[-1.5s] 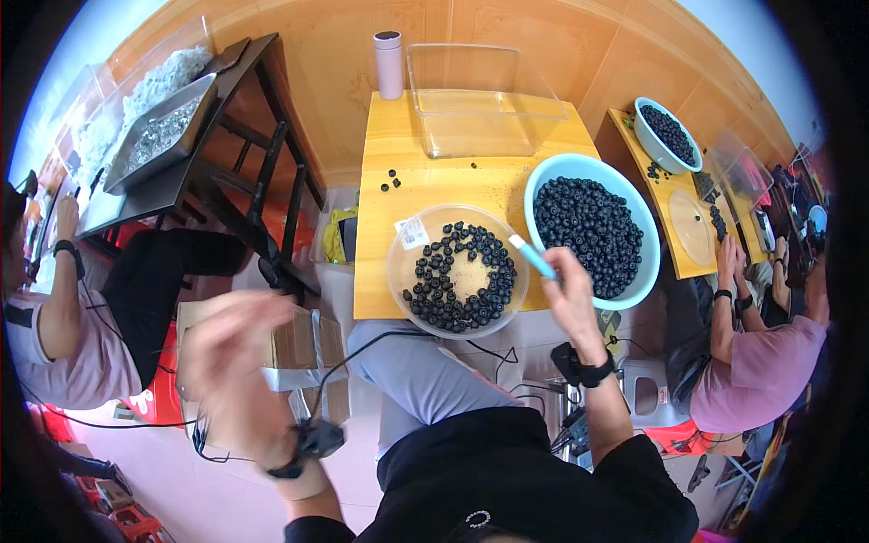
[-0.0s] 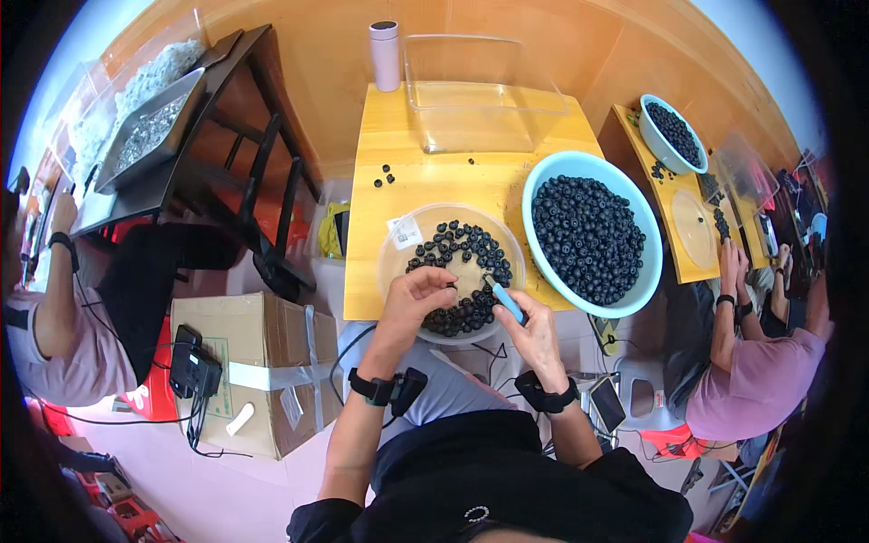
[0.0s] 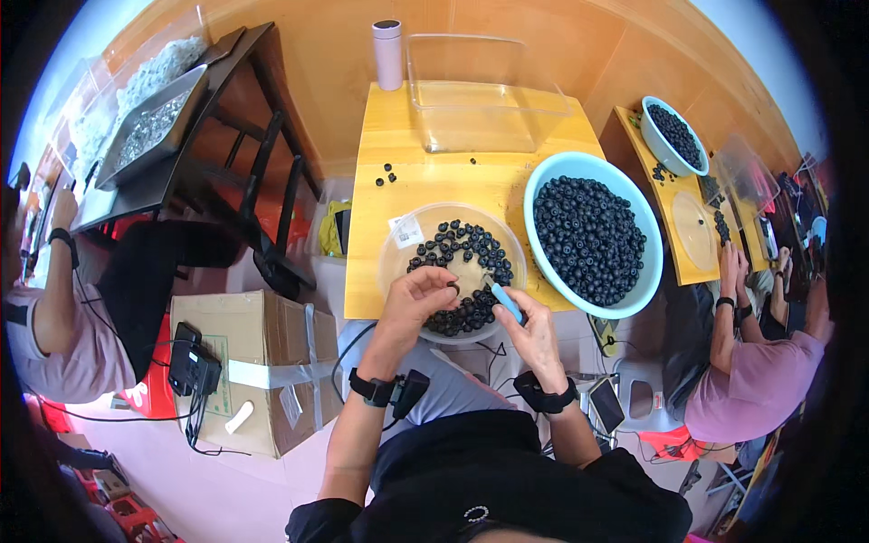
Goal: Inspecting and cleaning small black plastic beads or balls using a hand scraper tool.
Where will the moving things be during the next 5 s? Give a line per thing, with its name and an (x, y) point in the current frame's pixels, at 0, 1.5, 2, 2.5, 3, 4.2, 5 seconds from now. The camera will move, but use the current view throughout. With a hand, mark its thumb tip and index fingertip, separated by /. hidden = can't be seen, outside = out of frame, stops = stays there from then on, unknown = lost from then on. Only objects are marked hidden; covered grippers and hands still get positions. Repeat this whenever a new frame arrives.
blue-handled scraper: (505, 300) (516, 288) (511, 310) (499, 320) (517, 311) (564, 297) (488, 328)
small black bead: (454, 286) (476, 338) (470, 313) (471, 336) (476, 325) hidden hidden
left hand: (450, 291)/(451, 280) (462, 329)/(471, 318) (459, 315)/(465, 303) (465, 336)/(464, 323) (469, 323)/(470, 313) (452, 295)/(454, 288) (450, 311)/(458, 300)
right hand: (498, 308)/(501, 294) (516, 297)/(515, 289) (498, 319)/(498, 305) (474, 337)/(475, 331) (508, 321)/(502, 317) (554, 303)/(555, 291) (487, 339)/(486, 316)

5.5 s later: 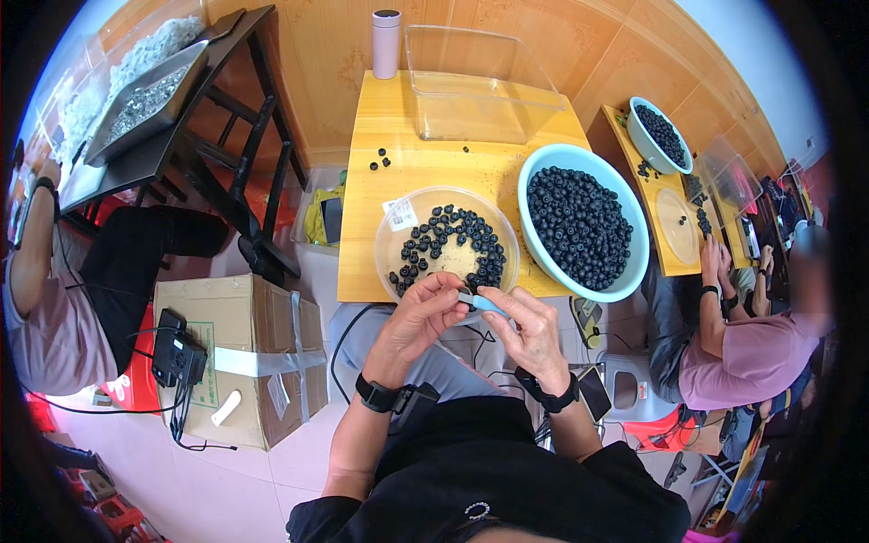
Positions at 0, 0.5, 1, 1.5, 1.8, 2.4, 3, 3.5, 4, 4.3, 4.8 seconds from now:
blue-handled scraper: (486, 305) (482, 301) (506, 284) (480, 309) (480, 320) (632, 247) (610, 267) (612, 268) (610, 266) (529, 282) (493, 304)
small black bead: (463, 292) (462, 293) (454, 301) (459, 328) (461, 329) hidden hidden hidden hidden hidden hidden
small black bead: hidden hidden hidden hidden hidden hidden hidden hidden (433, 271) (465, 286) (475, 292)
left hand: (451, 292)/(457, 283) (450, 292)/(454, 285) (444, 301)/(446, 292) (454, 328)/(452, 314) (451, 328)/(450, 314) (428, 483)/(445, 483) (420, 482)/(425, 474) (421, 281)/(420, 271) (433, 279)/(428, 268) (458, 290)/(459, 277) (463, 295)/(469, 281)
right hand: (486, 316)/(487, 290) (486, 314)/(484, 289) (502, 292)/(503, 273) (466, 326)/(462, 323) (463, 338)/(461, 326) (617, 246)/(628, 232) (590, 266)/(593, 256) (591, 266)/(593, 259) (591, 264)/(593, 257) (535, 293)/(528, 280) (500, 312)/(496, 294)

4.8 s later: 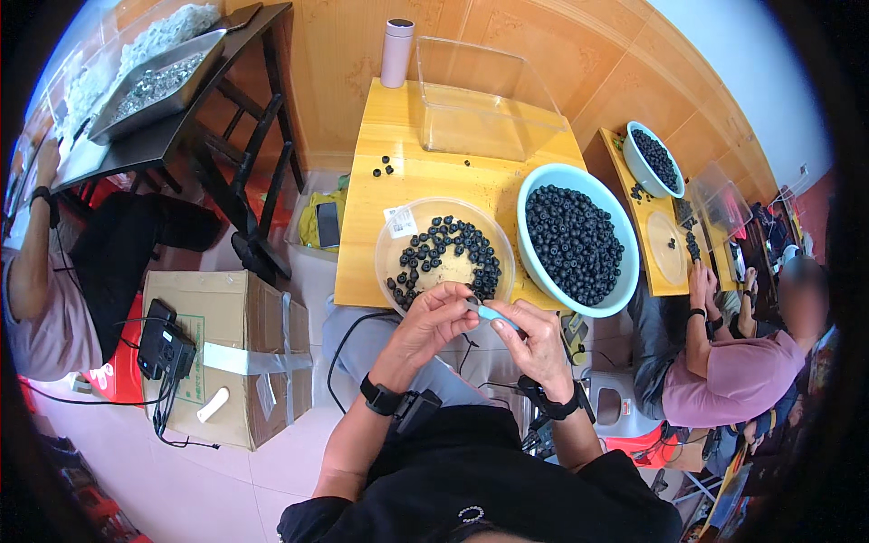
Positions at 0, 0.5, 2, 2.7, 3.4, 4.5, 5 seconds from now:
blue-handled scraper: (490, 314) (489, 314) (485, 317) (590, 281) (511, 299) (487, 318) (506, 304)
small black bead: (472, 301) (471, 306) (471, 327) hidden hidden hidden hidden
small black bead: hidden hidden hidden hidden (475, 292) (470, 309) (467, 311)
left hand: (461, 304)/(467, 291) (459, 304)/(466, 296) (465, 323)/(461, 316) (471, 295)/(471, 282) (468, 294)/(471, 282) (458, 309)/(457, 304) (457, 311)/(458, 302)
right hand: (496, 322)/(494, 304) (496, 324)/(493, 303) (469, 333)/(470, 325) (577, 283)/(585, 268) (517, 309)/(513, 296) (493, 327)/(493, 310) (509, 308)/(507, 298)

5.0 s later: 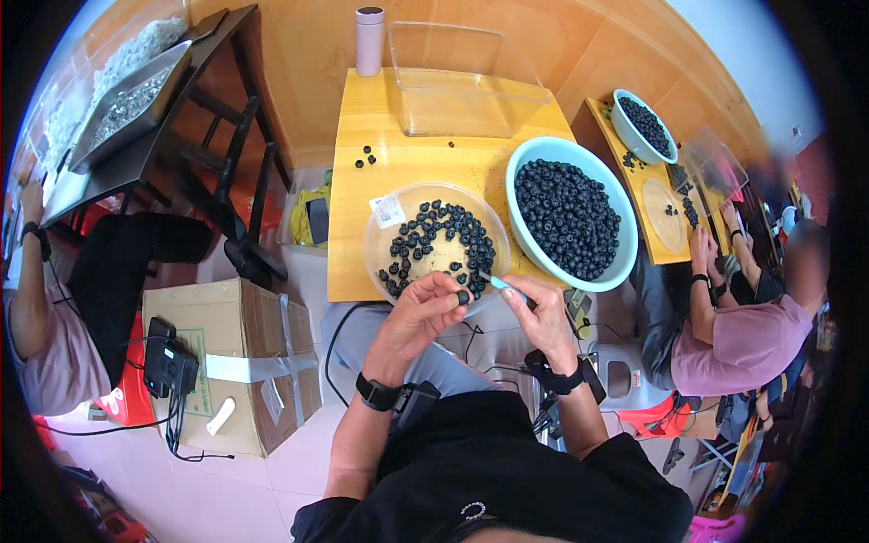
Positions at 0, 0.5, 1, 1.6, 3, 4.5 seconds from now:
blue-handled scraper: (504, 286) (479, 297) (599, 265) (581, 272) (495, 303) (487, 299)
small black bead: (463, 297) (462, 316) hidden hidden hidden hidden
small black bead: hidden hidden hidden hidden (474, 291) (471, 322)
left hand: (452, 299)/(453, 289) (457, 315)/(454, 299) (433, 284)/(431, 276) (453, 285)/(453, 274) (462, 292)/(468, 282) (464, 318)/(459, 305)
right hand: (507, 290)/(504, 280) (467, 313)/(464, 306) (584, 270)/(592, 255) (573, 274)/(578, 261) (494, 313)/(495, 294) (475, 313)/(473, 310)

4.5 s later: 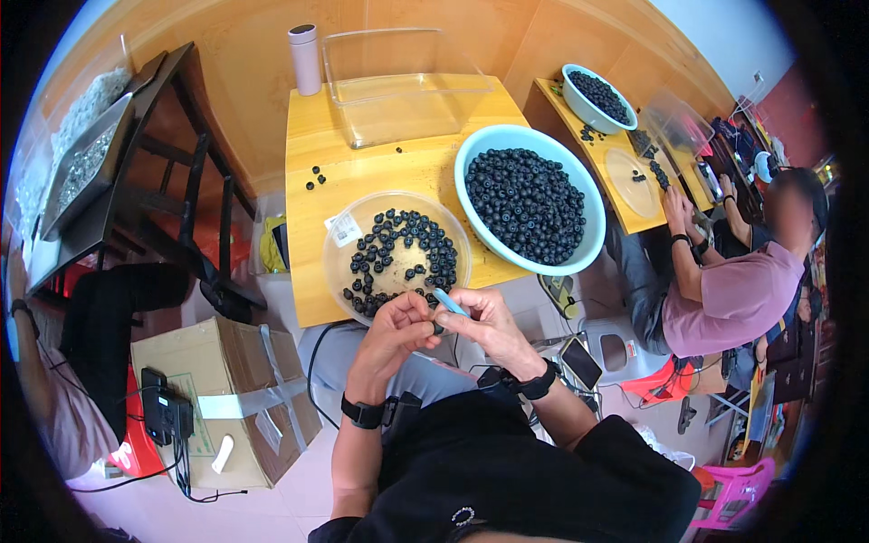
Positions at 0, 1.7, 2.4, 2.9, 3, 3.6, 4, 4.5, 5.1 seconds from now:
blue-handled scraper: (449, 303) (501, 273) (449, 305) (448, 305) (448, 306) (474, 289) (447, 302) (497, 278) (505, 292)
small black bead: hidden (403, 274) (423, 294) (423, 298) (424, 299) (427, 309) (431, 320) (480, 290) hidden
left hand: (430, 324)/(423, 312) (396, 275)/(396, 268) (409, 293)/(413, 282) (410, 299)/(416, 289) (410, 301)/(416, 291) (415, 310)/(417, 298) (425, 320)/(420, 305) (437, 311)/(440, 305) (404, 280)/(412, 279)
right hand: (439, 319)/(437, 315) (490, 280)/(487, 270) (449, 315)/(448, 295) (451, 317)/(449, 295) (452, 317)/(449, 296) (459, 302)/(459, 282) (434, 319)/(431, 312) (485, 295)/(484, 282) (482, 297)/(477, 289)

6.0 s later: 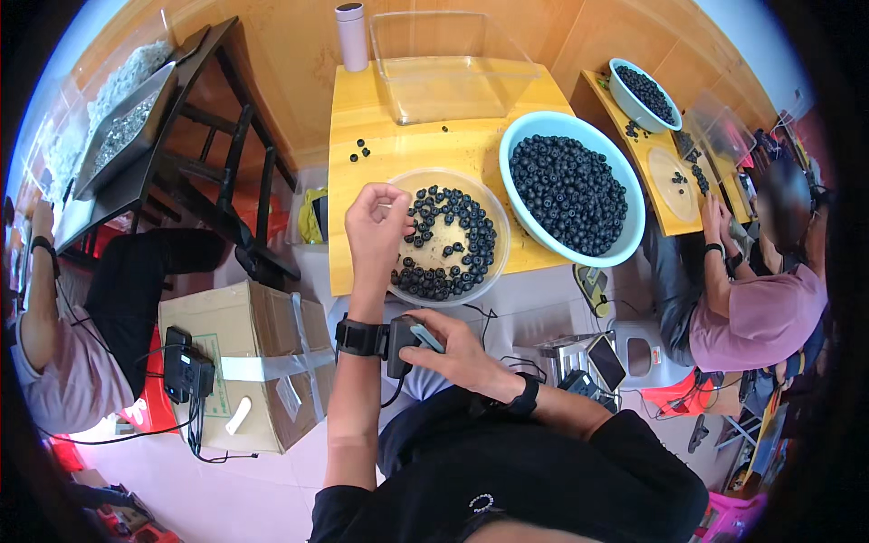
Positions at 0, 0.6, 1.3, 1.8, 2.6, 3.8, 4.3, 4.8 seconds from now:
blue-handled scraper: (426, 338) (471, 310) (489, 293) (483, 270) (479, 289) (480, 284) (526, 242) (565, 198)
small black bead: hidden hidden hidden (450, 271) (458, 279) (460, 296) (501, 247) hidden
left hand: (405, 195)/(402, 195) (394, 245)/(393, 239) (401, 254)/(404, 245) (440, 271)/(446, 257) (444, 279)/(450, 270) (454, 298)/(448, 287) (452, 285)/(452, 278) (385, 270)/(389, 268)
right hand: (403, 355)/(400, 318) (450, 320)/(448, 305) (472, 298)/(466, 294) (489, 279)/(479, 271) (484, 297)/(482, 279) (460, 302)/(462, 290) (503, 256)/(504, 242) (548, 213)/(545, 203)

